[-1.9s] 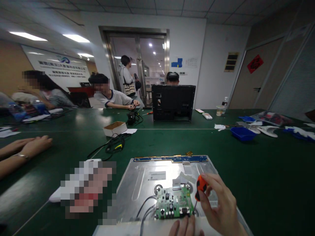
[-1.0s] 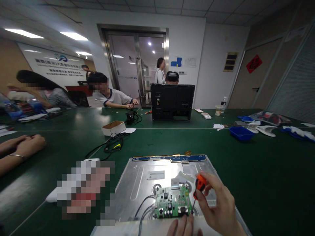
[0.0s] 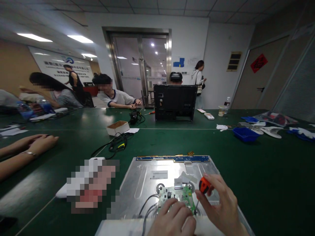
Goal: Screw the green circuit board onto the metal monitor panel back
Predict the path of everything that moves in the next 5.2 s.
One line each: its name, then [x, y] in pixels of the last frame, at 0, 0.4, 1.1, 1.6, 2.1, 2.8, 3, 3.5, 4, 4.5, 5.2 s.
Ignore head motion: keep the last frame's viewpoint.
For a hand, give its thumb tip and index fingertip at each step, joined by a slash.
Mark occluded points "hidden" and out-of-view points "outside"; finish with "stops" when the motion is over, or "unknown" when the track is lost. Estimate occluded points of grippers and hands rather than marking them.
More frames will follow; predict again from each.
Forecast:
orange and black screwdriver: [203, 188] [204, 187] [204, 188] [204, 190] [204, 190] [202, 190] [203, 190] [202, 189] [205, 190] [210, 190] [214, 180]
right hand: [200, 190]/[203, 178] [201, 189]/[203, 177] [205, 191]/[203, 176] [205, 194]/[203, 178] [204, 194]/[203, 178] [204, 198]/[200, 178] [205, 197]/[201, 178] [204, 196]/[201, 178] [206, 197]/[206, 178] [209, 196]/[214, 180] [213, 183]/[218, 168]

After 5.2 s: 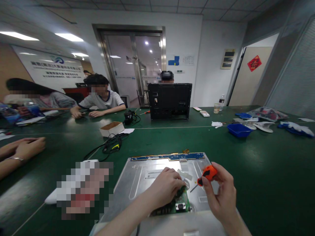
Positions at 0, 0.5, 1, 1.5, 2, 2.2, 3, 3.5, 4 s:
orange and black screwdriver: [206, 176] [199, 160] [191, 163] [190, 163] stops
right hand: [205, 179]/[210, 165] [199, 161]/[199, 148] [192, 163]/[192, 150] [192, 164]/[190, 151] [189, 165]/[188, 153] [187, 165]/[189, 153] stops

